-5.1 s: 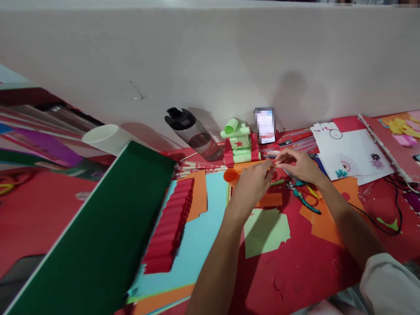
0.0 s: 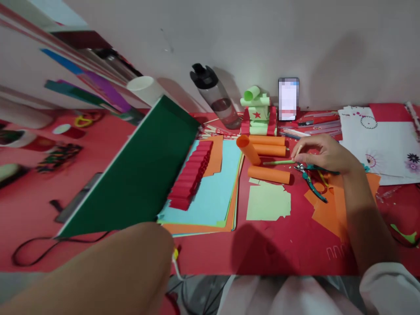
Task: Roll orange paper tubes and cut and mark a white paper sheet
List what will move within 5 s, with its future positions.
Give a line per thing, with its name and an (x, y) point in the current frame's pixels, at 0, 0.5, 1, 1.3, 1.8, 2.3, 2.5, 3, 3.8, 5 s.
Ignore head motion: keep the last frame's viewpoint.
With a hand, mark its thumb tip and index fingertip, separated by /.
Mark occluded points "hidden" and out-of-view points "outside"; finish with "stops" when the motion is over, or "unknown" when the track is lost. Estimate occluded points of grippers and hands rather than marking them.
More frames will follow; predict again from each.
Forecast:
white sheet with flower print: (381, 144) (381, 144) (381, 144) (381, 144) (387, 136) (378, 136) (365, 137) (365, 135) (375, 133) (343, 165)
red paper square: (390, 112) (390, 112) (390, 112) (390, 112) (395, 112) (390, 108) (379, 111) (379, 109) (391, 112) (358, 128)
right hand: (291, 160)/(293, 162) (312, 156)/(313, 161) (356, 140)/(356, 148) (362, 143)/(358, 148) (367, 139)/(360, 143) (377, 131)/(370, 137) (377, 132)/(372, 137) (376, 134)/(371, 139) (394, 130)/(383, 135) (373, 134)/(371, 142)

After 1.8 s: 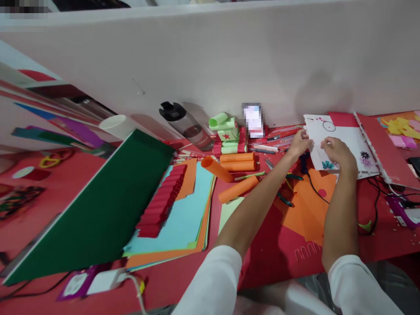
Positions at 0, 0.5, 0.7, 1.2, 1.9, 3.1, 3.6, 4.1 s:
white sheet with flower print: (338, 140) (329, 141) (319, 144) (319, 141) (326, 139) (303, 170) stops
red paper square: (343, 119) (336, 117) (328, 121) (327, 119) (336, 121) (307, 137) (308, 137) (311, 137)
left hand: (312, 142)/(311, 131) (302, 147)/(301, 137) (289, 148)/(288, 139) (290, 147)/(290, 138) (302, 141)/(303, 132) (257, 189)/(256, 175) (293, 155)/(289, 143) (300, 144)/(296, 143)
right hand: (323, 144)/(320, 149) (327, 137)/(325, 142) (329, 137)/(326, 142) (329, 139)/(327, 144) (341, 135)/(335, 139) (325, 140)/(325, 147) (329, 140)/(330, 146) (326, 142)/(328, 148)

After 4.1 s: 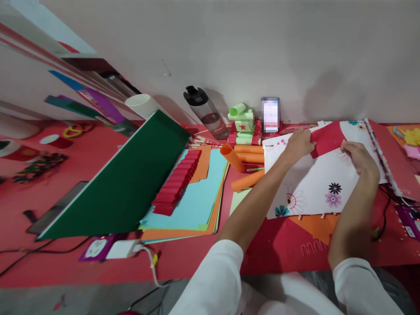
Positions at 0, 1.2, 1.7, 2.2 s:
red paper square: (327, 138) (208, 167) stops
left hand: (314, 144)/(310, 142) (203, 177)/(192, 169) (238, 190)/(237, 182) (264, 174)/(264, 179)
right hand: (341, 145)/(342, 150) (350, 146)/(348, 149) (348, 143)/(347, 147) unknown

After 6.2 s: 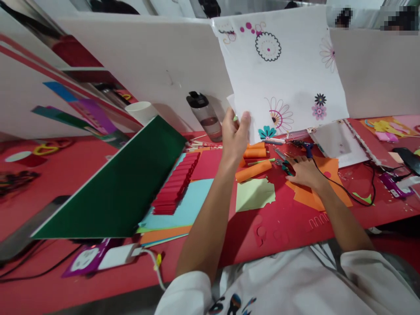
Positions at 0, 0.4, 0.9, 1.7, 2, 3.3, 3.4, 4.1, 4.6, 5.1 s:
white sheet with flower print: (282, 75) (282, 72) (288, 79) (296, 79) (305, 95) (320, 78) (313, 79) (286, 116) (252, 97) (270, 115)
red and yellow scissors: (284, 161) (284, 161) (284, 161) (288, 166) (287, 167) (314, 150) (315, 152) (334, 153) (334, 144) (324, 147)
teal-handled pliers: (285, 166) (295, 156) (321, 149) (341, 156) stops
left hand: (248, 111)/(249, 108) (246, 110)/(246, 107) (253, 114)/(253, 114) (260, 118)/(258, 113) (268, 124)/(266, 121) (233, 112)/(247, 103) (232, 110)/(246, 101) (231, 116)/(241, 129) (264, 139)/(267, 159) (290, 165)/(289, 159)
right hand: (287, 176)/(287, 157) (296, 160)/(297, 151) (319, 152)/(327, 146) (290, 169)/(288, 156) (291, 169)/(288, 157) (316, 139)/(321, 143) (316, 138)/(320, 147) (322, 142)/(319, 139) (330, 135)/(323, 136) (310, 143)/(309, 141)

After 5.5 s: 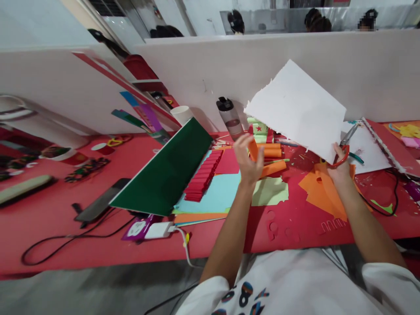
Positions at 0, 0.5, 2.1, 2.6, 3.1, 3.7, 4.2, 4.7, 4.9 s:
white sheet with flower print: (299, 112) (297, 106) (230, 124) stops
red and yellow scissors: (343, 147) (344, 148) (294, 161) stops
orange paper tube: (253, 151) (261, 156) hidden hidden hidden hidden hidden hidden hidden
left hand: (263, 147)/(254, 137) (266, 160)/(267, 146) (261, 144)/(263, 150) (265, 146)/(268, 157) (269, 148)/(271, 152) (271, 148)/(271, 155) (268, 148)/(267, 155) stops
right hand: (333, 144)/(333, 144) (334, 143)/(336, 142) (286, 165)/(287, 162) unknown

